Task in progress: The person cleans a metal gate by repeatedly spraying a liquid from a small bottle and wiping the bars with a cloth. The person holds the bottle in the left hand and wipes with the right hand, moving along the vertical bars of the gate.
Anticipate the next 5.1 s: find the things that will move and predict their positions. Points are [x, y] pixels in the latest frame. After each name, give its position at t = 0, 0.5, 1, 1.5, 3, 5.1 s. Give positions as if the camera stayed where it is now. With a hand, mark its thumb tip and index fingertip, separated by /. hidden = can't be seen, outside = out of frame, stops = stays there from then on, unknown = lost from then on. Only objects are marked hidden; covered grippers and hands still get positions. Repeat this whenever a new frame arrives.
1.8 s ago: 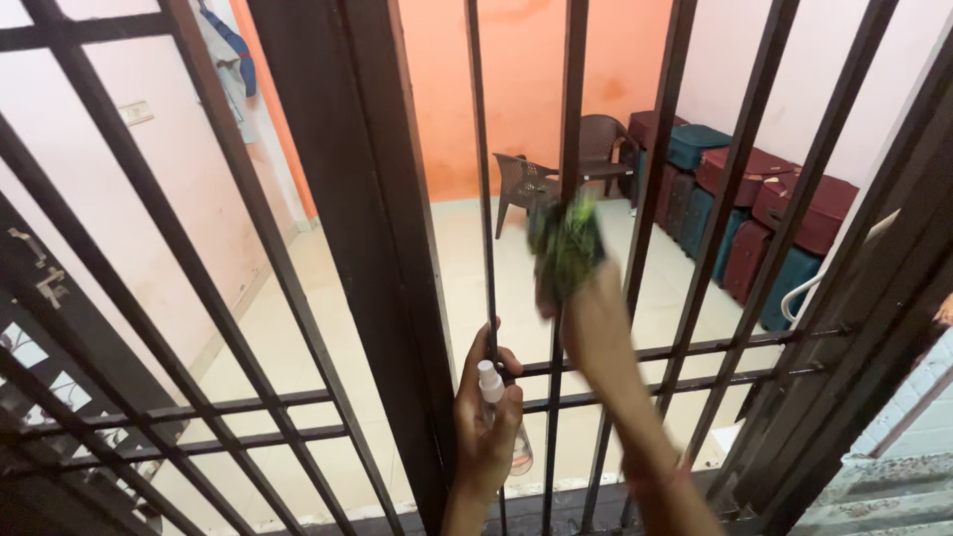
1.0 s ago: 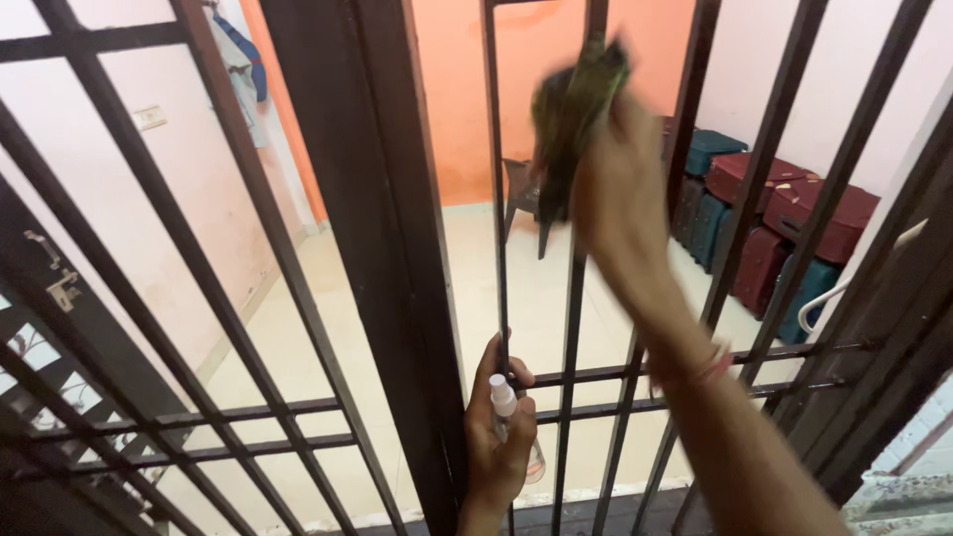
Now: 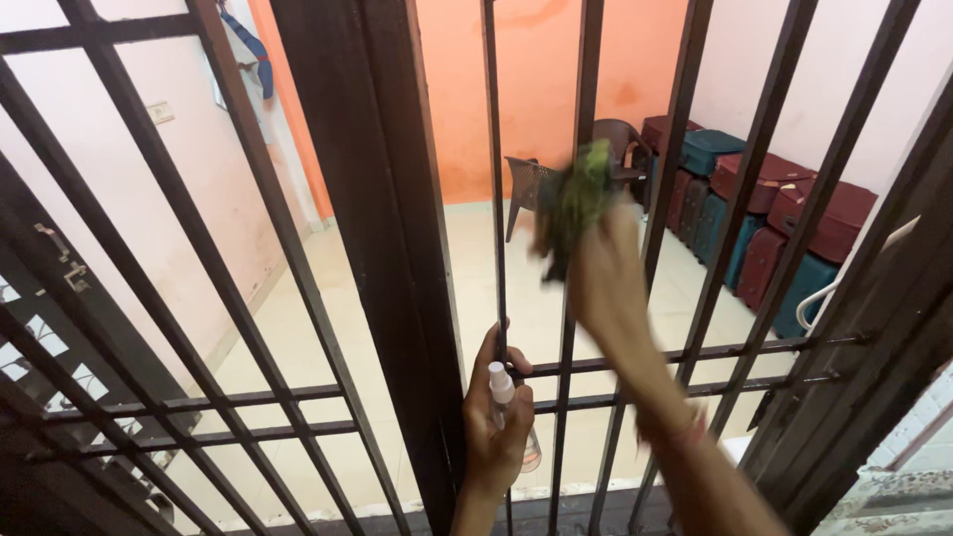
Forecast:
green and black patterned cloth: [573, 204] [574, 228] [558, 316] [570, 55] [581, 69] [584, 78]
right hand: [589, 199]/[553, 220] [565, 260]/[561, 226] [563, 326]/[575, 290] [613, 3]/[555, 59] [584, 92]/[571, 98] [602, 92]/[564, 120]

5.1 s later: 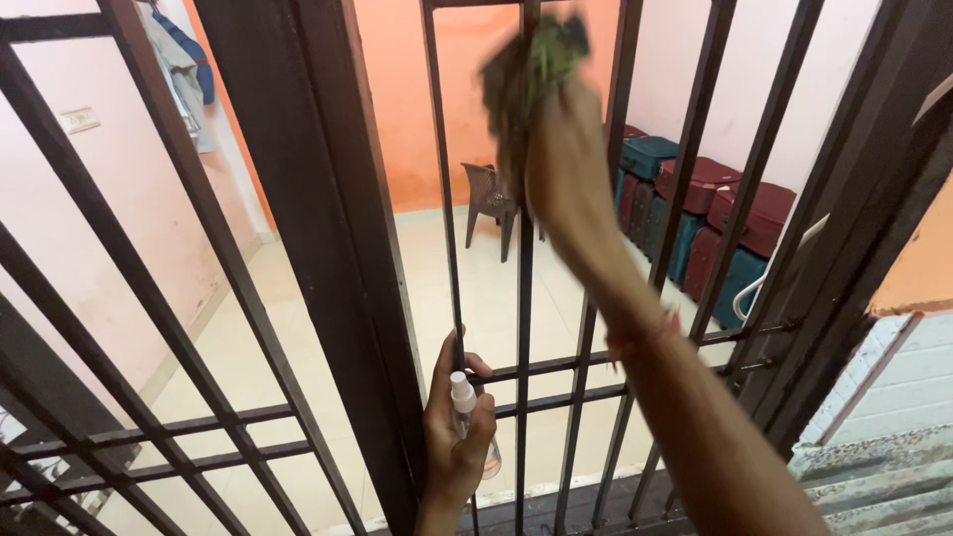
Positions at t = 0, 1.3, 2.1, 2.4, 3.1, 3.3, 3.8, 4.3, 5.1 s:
small clear spray bottle: [474, 424] [474, 417] [470, 420] [472, 418] [465, 426] [465, 429] [470, 431] [462, 431] [477, 447]
green and black patterned cloth: [529, 82] [519, 141] [516, 317] [514, 290] [516, 282] [508, 320] [518, 176] [514, 227] [505, 128]
left hand: [490, 399]/[458, 333] [491, 394]/[460, 332] [489, 396]/[456, 332] [508, 393]/[460, 327] [495, 402]/[458, 342] [500, 401]/[456, 345] [494, 400]/[449, 345] [488, 409]/[452, 357] [504, 417]/[455, 374]
right hand: [547, 95]/[512, 123] [532, 136]/[503, 135] [523, 319]/[500, 324] [528, 278]/[502, 275] [515, 281]/[494, 266] [519, 326]/[498, 313] [530, 176]/[508, 183] [525, 221]/[498, 233] [514, 122]/[501, 144]

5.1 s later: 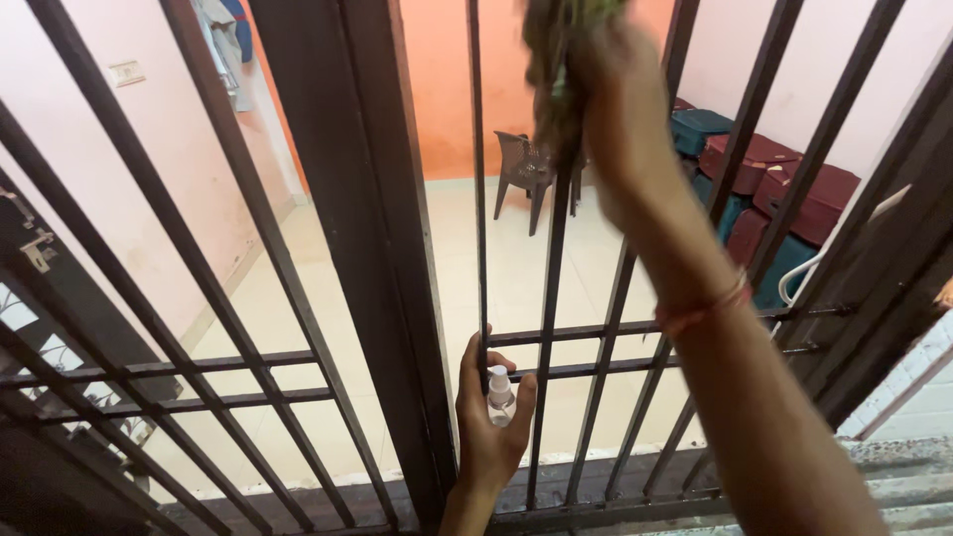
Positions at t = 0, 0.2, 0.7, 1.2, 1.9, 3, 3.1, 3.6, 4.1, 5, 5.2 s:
small clear spray bottle: [502, 405] [506, 404] [505, 417] [507, 410] [508, 414] [512, 414] [511, 415] [509, 405] [505, 407] [514, 427] [515, 423]
green and black patterned cloth: [563, 57] [568, 38] [561, 235] [563, 230] [553, 268] [553, 248] [554, 263] [559, 177] [562, 179] [554, 201] [557, 204]
left hand: [531, 378]/[484, 332] [533, 382]/[485, 338] [526, 395]/[511, 396] [533, 389]/[526, 388] [530, 392]/[506, 383] [538, 401]/[524, 385] [535, 401]/[523, 386] [536, 390]/[518, 365] [528, 391]/[513, 371] [547, 415]/[517, 398] [540, 409]/[518, 399]
right hand: [574, 49]/[555, 76] [586, 2]/[554, 52] [567, 242]/[535, 245] [578, 212]/[541, 227] [556, 259]/[529, 247] [552, 258]/[534, 255] [548, 271]/[529, 278] [566, 155]/[544, 192] [559, 180]/[530, 208] [560, 198]/[530, 219] [560, 204]/[532, 222]

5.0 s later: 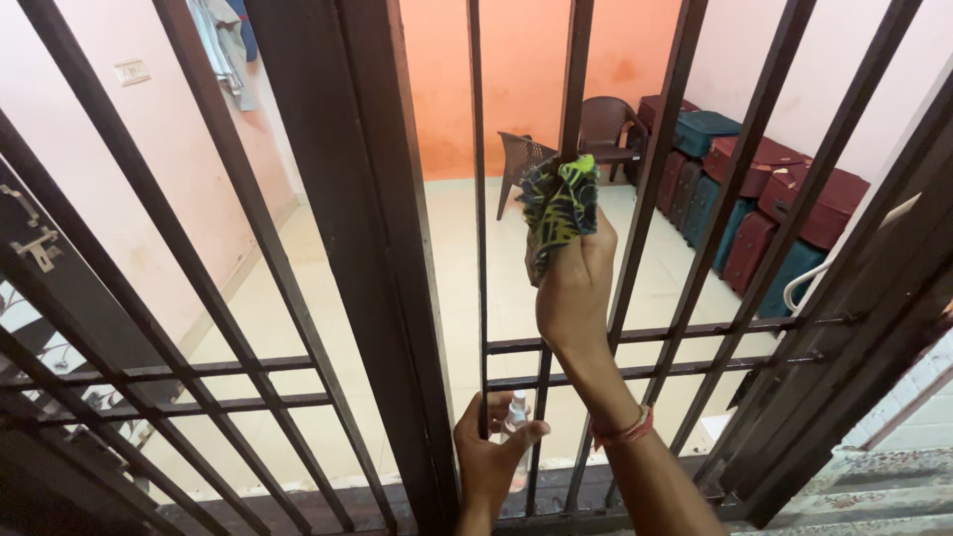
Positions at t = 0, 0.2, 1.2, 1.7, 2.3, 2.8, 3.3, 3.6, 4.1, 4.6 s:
small clear spray bottle: [514, 435] [515, 430] [498, 410] [503, 426] [497, 431] stops
green and black patterned cloth: [558, 208] [561, 212] [560, 186] [580, 46] [555, 259] [580, 35] [543, 263] [565, 48] [540, 285] [577, 38]
left hand: [548, 423]/[517, 405] [541, 417]/[518, 406] [524, 388]/[507, 395] [523, 401]/[506, 410] [512, 413]/[504, 409] stops
right hand: [565, 206]/[534, 226] [564, 212]/[536, 229] [569, 175]/[535, 186] [583, 68]/[554, 88] [567, 251]/[541, 255] [598, 25]/[556, 88] [558, 257]/[533, 245] outside/[574, 52] [553, 293]/[525, 276] [595, 9]/[553, 56]

